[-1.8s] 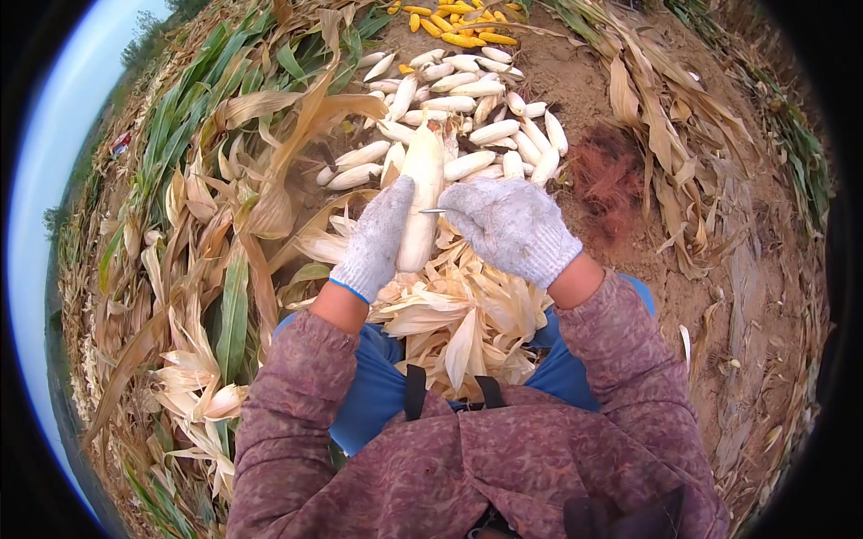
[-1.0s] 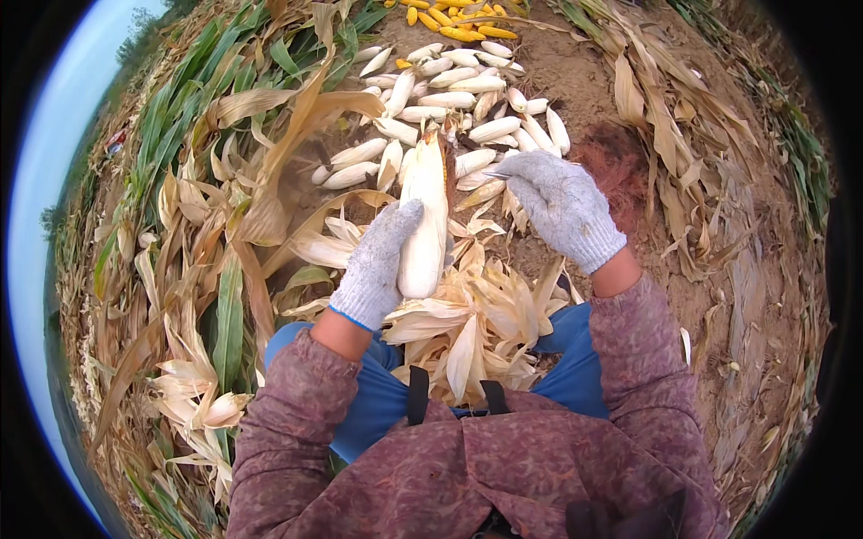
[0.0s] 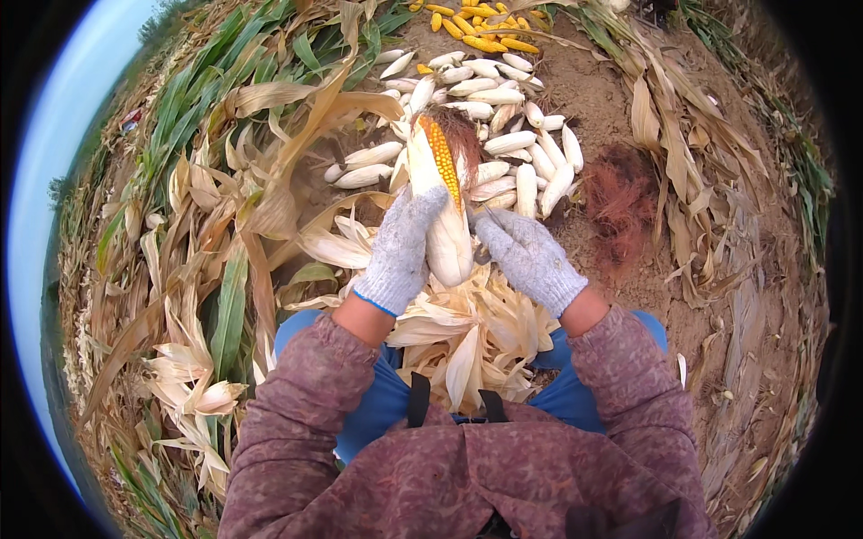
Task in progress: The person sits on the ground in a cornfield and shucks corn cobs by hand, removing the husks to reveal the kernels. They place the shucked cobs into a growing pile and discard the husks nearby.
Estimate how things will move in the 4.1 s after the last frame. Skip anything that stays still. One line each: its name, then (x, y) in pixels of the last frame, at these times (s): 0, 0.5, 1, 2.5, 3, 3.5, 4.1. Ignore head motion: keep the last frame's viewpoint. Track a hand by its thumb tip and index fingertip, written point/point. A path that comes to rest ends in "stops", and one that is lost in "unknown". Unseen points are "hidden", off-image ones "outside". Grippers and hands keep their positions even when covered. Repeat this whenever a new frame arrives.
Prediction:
ear of yellow corn: (441, 199) (439, 190) (440, 208) (448, 186) (492, 163) (476, 177) (477, 178)
pale corn husk: (445, 229) (455, 223) (454, 240) (466, 203) (491, 200) (486, 220) (489, 222)
tuft of brown corn silk: (456, 132) (444, 130) (444, 155) (397, 140) (514, 114) (493, 122) (490, 123)
metal husking pin: (488, 213) (480, 230) (472, 245) (490, 218) hidden hidden hidden
left hand: (436, 196)/(442, 177) (444, 171)/(435, 149) (392, 147)/(413, 147) (422, 152)/(431, 148) (423, 122)/(447, 136) (439, 134)/(462, 137) (446, 163)/(439, 144)
right hand: (481, 225)/(480, 216) (455, 270)/(472, 231) (449, 282)/(476, 240) (478, 249)/(501, 207) (486, 228)/(492, 198) (475, 252)/(494, 208) (477, 248)/(505, 205)

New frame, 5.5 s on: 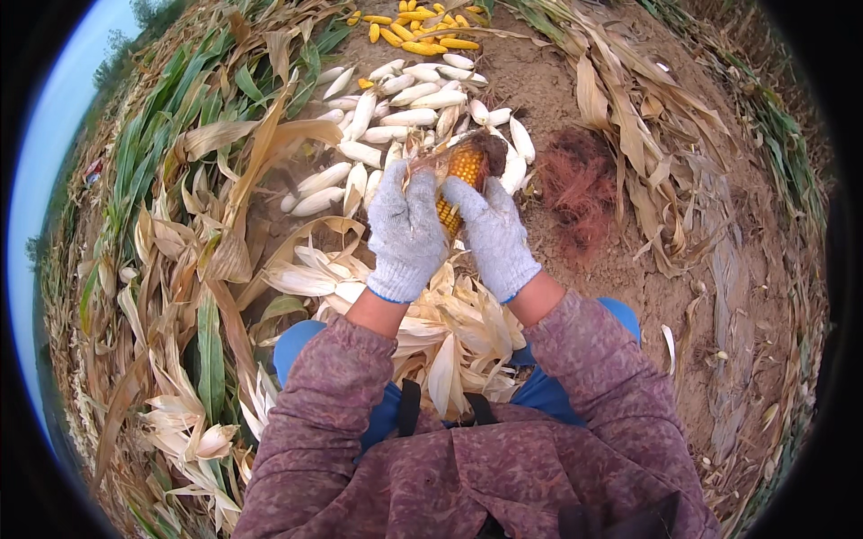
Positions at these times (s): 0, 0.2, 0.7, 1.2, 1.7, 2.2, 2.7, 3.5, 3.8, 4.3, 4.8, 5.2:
ear of yellow corn: (458, 189) (456, 193) (463, 190) (487, 174) (425, 249) (407, 228) (394, 221) (405, 198) (418, 197) (429, 192) (466, 188) (503, 158)
pale corn husk: (437, 236) (438, 247) (437, 240) (412, 233) (490, 353) (436, 295) (384, 239) (396, 210) (404, 217) (409, 249) (391, 198) (387, 175)
tuft of brown corn silk: (475, 146) (474, 146) (483, 141) (531, 148) (425, 174) (390, 177) (356, 151) (346, 133) (362, 164) (380, 159) (335, 144) (305, 158)
metal husking pin: hidden hidden hidden hidden hidden (432, 251) (433, 233) (437, 209) hidden hidden hidden hidden
left hand: (420, 176)/(419, 171) (411, 176)/(408, 161) (417, 194)/(413, 169) (328, 163)/(348, 172) (419, 182)/(414, 171) (367, 172)/(368, 172) (338, 164)/(346, 168) (359, 158)/(352, 146) (394, 160)/(381, 144) (397, 168)/(386, 151) (341, 155)/(334, 140) (320, 159)/(311, 146)
right hand: (451, 181)/(458, 179) (450, 182)/(451, 178) (460, 172)/(447, 187) (487, 160)/(484, 171) (409, 264)/(424, 240) (421, 285)/(432, 231) (419, 275)/(422, 217) (412, 251)/(415, 216) (411, 252)/(429, 210) (429, 203)/(437, 185) (489, 163)/(483, 166) (533, 134)/(526, 139)

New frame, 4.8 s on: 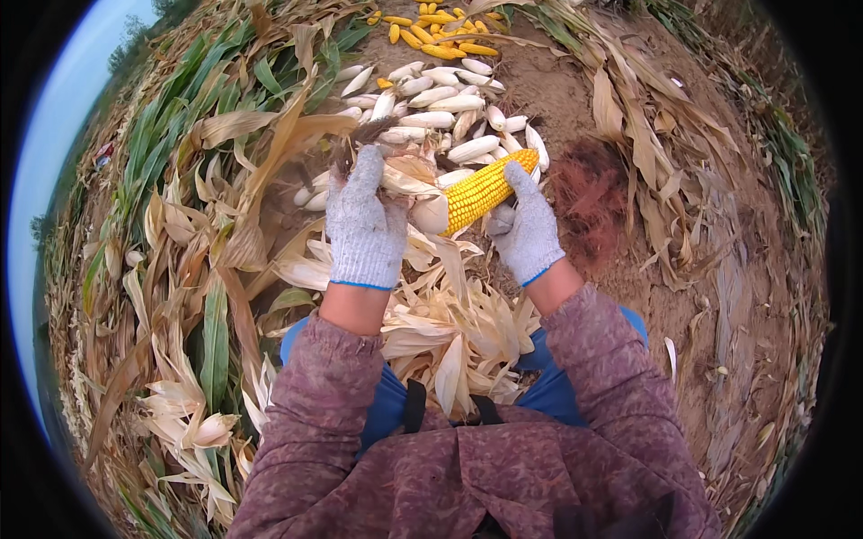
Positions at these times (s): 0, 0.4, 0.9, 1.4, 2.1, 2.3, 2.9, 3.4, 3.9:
ear of yellow corn: (485, 190) (522, 163) (613, 149) (690, 178) (737, 227) (737, 222) (720, 199) (631, 158) (542, 171)
pale corn husk: (414, 195) (410, 173) (489, 138) (667, 137) (718, 192) (718, 187) (654, 107) (540, 248) (485, 304)
tuft of brown corn silk: (361, 139) (330, 151) (354, 154) (431, 202) (585, 184) (610, 172) hidden hidden hidden
left hand: (367, 150)/(360, 135) (346, 152)/(336, 139) (368, 158)/(358, 144) (423, 210)/(431, 190) (586, 196)/(576, 181) (604, 200)/(593, 161) (586, 160)/(576, 144) (616, 202)/(606, 164) (554, 260)/(541, 228)
right hand: (508, 167)/(502, 170) (553, 142)/(546, 146) (643, 133)/(639, 138) (719, 197)/(704, 192) (754, 256)/(744, 241) (757, 253)/(747, 239) (750, 209)/(738, 199) (649, 147)/(636, 125) (551, 149)/(533, 131)

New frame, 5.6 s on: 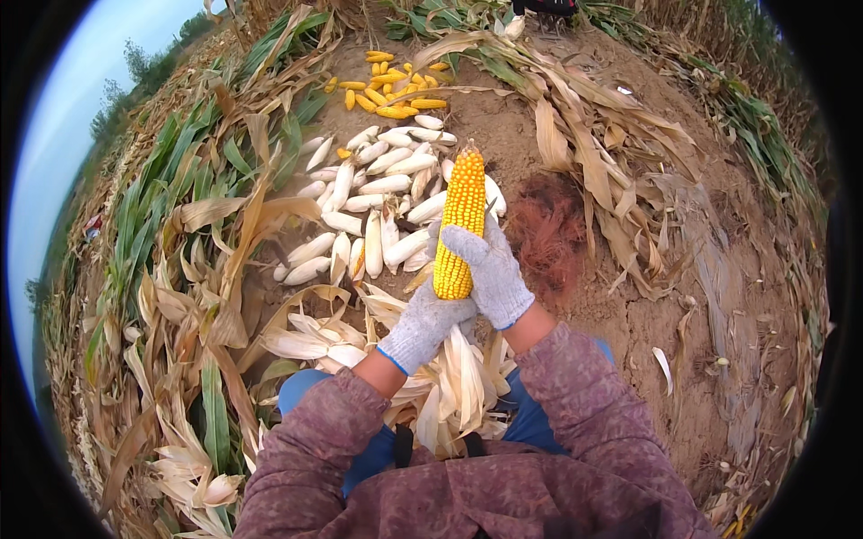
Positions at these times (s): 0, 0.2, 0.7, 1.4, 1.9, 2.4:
ear of yellow corn: (461, 224) (462, 227) (465, 229) (419, 246) (448, 231) (486, 224)
pale corn husk: (458, 357) (446, 350) (437, 333) (413, 336) (423, 312) (416, 264)
left hand: (473, 304)/(470, 285) (474, 301)/(466, 284) (472, 306)/(463, 284) (440, 325)/(442, 310) (447, 320)/(437, 295) (437, 314)/(418, 271)
right hand: (445, 230)/(446, 208) (439, 234)/(448, 213) (452, 225)/(445, 220) (388, 272)/(404, 240) (432, 220)/(431, 217) (487, 187)/(465, 200)

